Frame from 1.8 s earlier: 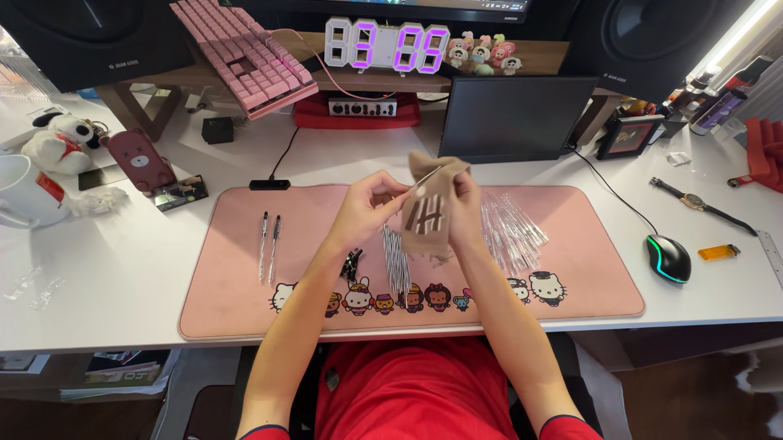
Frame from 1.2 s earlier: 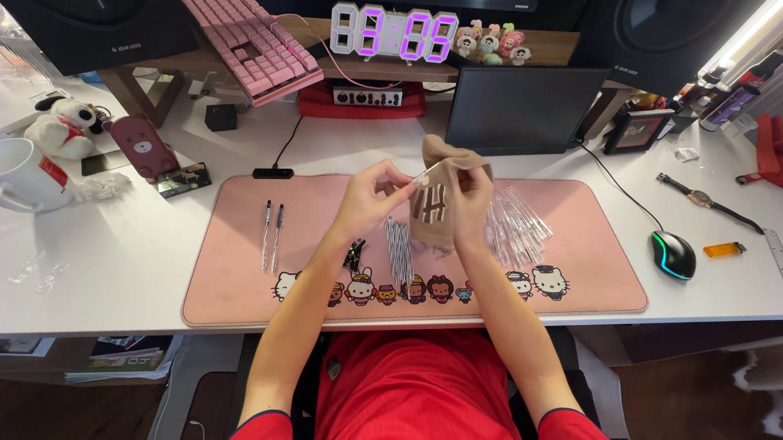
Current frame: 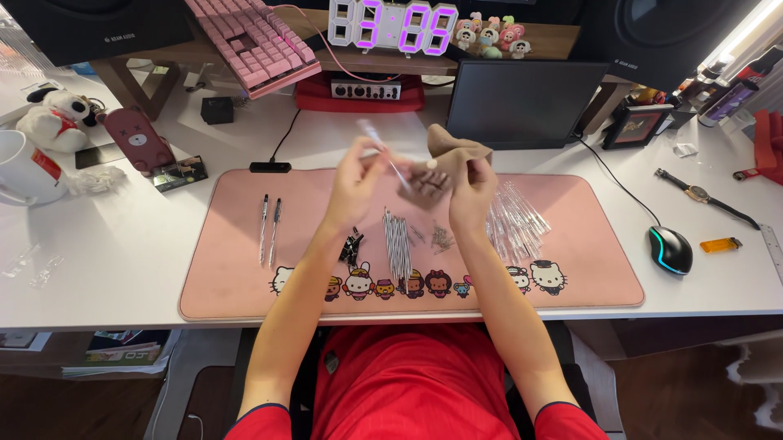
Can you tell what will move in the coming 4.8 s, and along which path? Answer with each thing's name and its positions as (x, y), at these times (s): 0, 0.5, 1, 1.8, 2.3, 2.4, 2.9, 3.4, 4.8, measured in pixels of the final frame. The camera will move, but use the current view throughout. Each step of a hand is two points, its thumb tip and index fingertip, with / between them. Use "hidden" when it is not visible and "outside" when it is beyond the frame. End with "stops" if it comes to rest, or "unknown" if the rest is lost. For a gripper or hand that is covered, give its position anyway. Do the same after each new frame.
brown sock-like cloth: (440, 167) (420, 186) (431, 174) (425, 178) (419, 191) (418, 192) (426, 192) (425, 174) (348, 156)
clear pen barrel: (383, 152) (385, 147) (394, 155) (399, 166) (385, 160) (385, 159) (384, 159) (363, 151) (265, 134)
left hand: (393, 164)/(403, 154) (373, 149)/(370, 145) (393, 160)/(389, 154) (406, 165)/(408, 162) (379, 149)/(394, 158) (378, 149)/(393, 158) (382, 152)/(393, 157) (347, 137)/(369, 150) (253, 122)/(277, 128)
right hand: (457, 149)/(448, 150) (428, 160)/(418, 161) (445, 160)/(435, 158) (445, 153)/(434, 163) (425, 162)/(422, 175) (425, 164)/(419, 173) (434, 158)/(421, 164) (440, 137)/(428, 153) (402, 176)/(380, 158)

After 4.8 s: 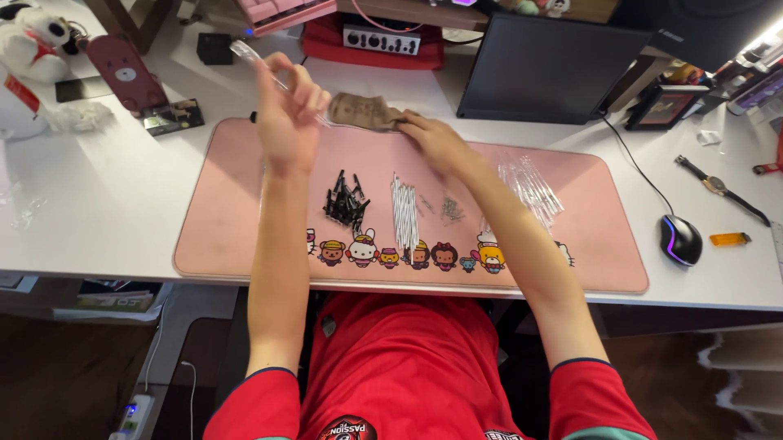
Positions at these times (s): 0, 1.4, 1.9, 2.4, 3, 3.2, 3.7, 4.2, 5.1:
brown sock-like cloth: (369, 114) (412, 120) stops
clear pen barrel: (276, 81) (264, 68) (279, 68) (353, 82) (414, 130) (411, 125) (420, 130) stops
small metal pen spring: hidden hidden hidden hidden (443, 122) (456, 124) (459, 120) (459, 120) hidden
left hand: (264, 65)/(290, 74) (258, 69)/(276, 64) (273, 69)/(291, 68) (348, 85)/(365, 84) (415, 130)/(425, 123) (410, 127)/(425, 114) (417, 132)/(425, 125) stops
right hand: (417, 142)/(395, 121) (431, 193)/(434, 192) (428, 184)/(433, 191) (439, 158)/(435, 160) (448, 125)/(448, 119) (461, 120)/(464, 110) (470, 118)/(472, 112) (468, 118)/(471, 114) (457, 123)/(457, 121)

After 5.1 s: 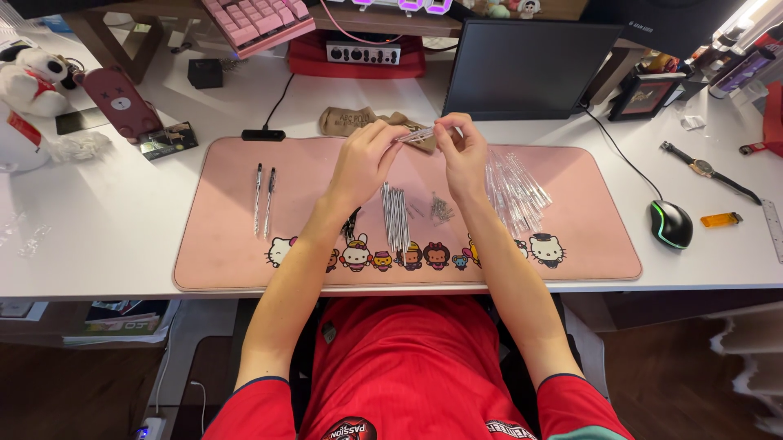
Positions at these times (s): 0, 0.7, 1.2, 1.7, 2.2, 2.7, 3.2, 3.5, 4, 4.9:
clear pen barrel: (401, 139) (401, 139) (404, 137) (417, 147) (437, 132) (414, 156) (385, 143) (374, 143) stops
left hand: (403, 140)/(409, 133) (403, 139)/(409, 132) (403, 139)/(410, 133) (414, 147)/(426, 144) (342, 113)/(412, 149) (386, 143)/(412, 151) (387, 151)/(390, 145) (379, 142)/(380, 136) stops
right hand: (438, 126)/(438, 124) (437, 125)/(435, 124) (440, 127)/(433, 120) (438, 127)/(437, 115) (470, 115)/(469, 104) (443, 129)/(444, 116) (447, 168)/(448, 163) (417, 208)/(421, 200) (413, 210)/(419, 203) (426, 200)/(433, 198)

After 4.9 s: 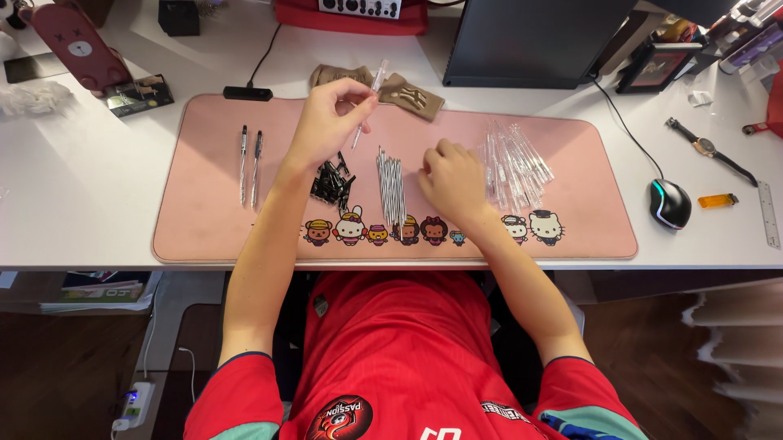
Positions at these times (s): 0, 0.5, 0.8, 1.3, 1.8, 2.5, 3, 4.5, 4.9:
brown sock-like cloth: (384, 90) (384, 90) (384, 90) (384, 90) (384, 90) (384, 90) (384, 90) (391, 78) (402, 79)
clear pen barrel: (369, 104) (366, 105) (355, 90) (307, 107) (310, 126) hidden hidden hidden hidden
thin white pen refill: hidden hidden hidden hidden hidden hidden (427, 149) (349, 59) (356, 60)
left hand: (374, 102)/(376, 96) (370, 101)/(372, 100) (359, 96)/(361, 93) (300, 118)/(295, 114) (315, 125)/(301, 134) (316, 119)/(299, 114) (369, 107)/(376, 108) (353, 82)/(369, 98) (360, 84)/(373, 105)
right hand: (425, 171)/(432, 169) (411, 173)/(420, 180) (410, 175)/(419, 180) (408, 179)/(415, 176) (411, 180)/(419, 177) (413, 179)/(418, 176) (420, 143)/(428, 144) (411, 45)/(419, 52) (404, 50)/(415, 43)

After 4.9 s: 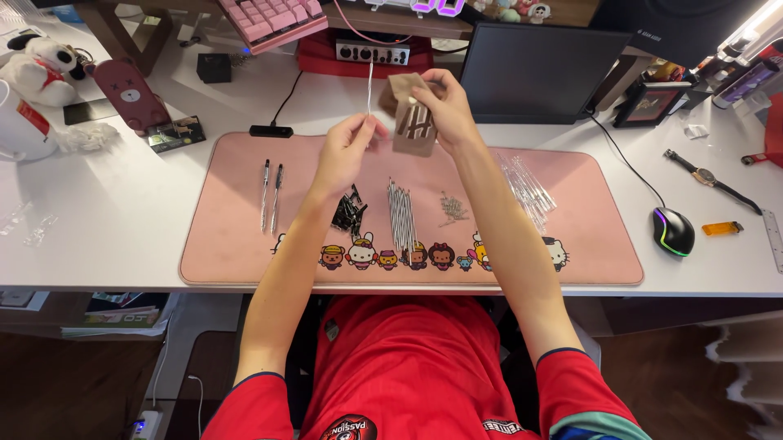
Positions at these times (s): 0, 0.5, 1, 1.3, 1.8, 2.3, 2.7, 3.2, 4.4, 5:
brown sock-like cloth: (411, 114) (391, 136) (405, 151) (415, 147) (426, 139) (428, 148) (427, 148) (435, 148) (428, 152) (422, 154)
thin white pen refill: (369, 98) (371, 92) (387, 102) (398, 106) (392, 107) (420, 130) (425, 128) (424, 131) (367, 117) (417, 131)
left hand: (373, 118)/(385, 136) (377, 116)/(391, 132) (393, 125)/(410, 134) (401, 130)/(414, 142) (388, 124)/(397, 142) (406, 148)/(398, 160) (408, 144)/(406, 153) (410, 145)/(405, 153) (380, 118)/(386, 117) (410, 147)/(404, 154)
right hand: (413, 88)/(423, 82) (407, 111)/(405, 103) (410, 135)/(403, 137) (410, 124)/(401, 113) (442, 120)/(435, 113) (422, 142)/(420, 155) (432, 133)/(429, 142) (433, 121)/(425, 127) (429, 118)/(433, 133) (401, 148)/(402, 152)

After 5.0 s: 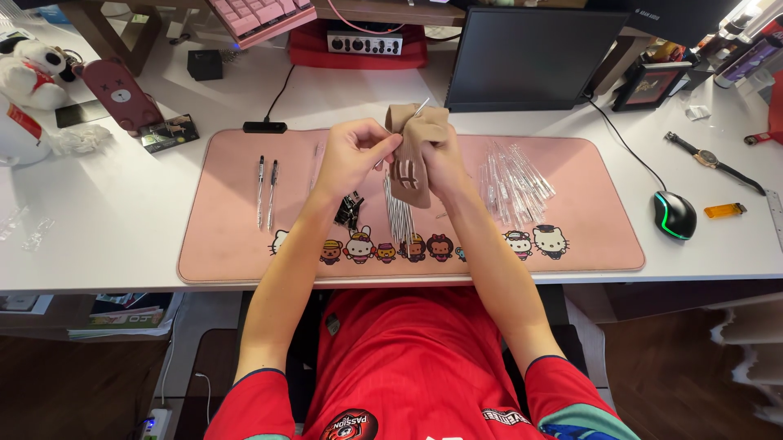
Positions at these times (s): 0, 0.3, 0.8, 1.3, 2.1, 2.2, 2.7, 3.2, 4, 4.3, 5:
brown sock-like cloth: (414, 144) (424, 140) (421, 141) (427, 140) (439, 133) (438, 133) (428, 137) (419, 140) (427, 136) (446, 130) (433, 134)
thin white pen refill: (409, 121) (422, 115) (421, 110) (420, 117) (420, 122) (420, 122) (419, 115) (422, 107) (424, 110) (427, 120) (394, 110)
left hand: (402, 138)/(396, 145) (403, 141)/(404, 141) (402, 139)/(401, 134) (404, 141)/(403, 138) (403, 145)/(405, 141) (403, 146)/(405, 143) (403, 142)/(409, 144) (402, 138)/(401, 134) (402, 139)/(404, 142) (403, 144)/(404, 149) (373, 112)/(376, 113)
right hand: (392, 139)/(393, 143) (418, 129)/(415, 137) (415, 138)/(415, 140) (425, 130)/(421, 132) (441, 117)/(436, 120) (442, 117)/(435, 117) (426, 116)/(419, 114) (405, 128)/(407, 135) (426, 128)/(421, 131) (448, 113)/(438, 106) (426, 113)/(424, 111)

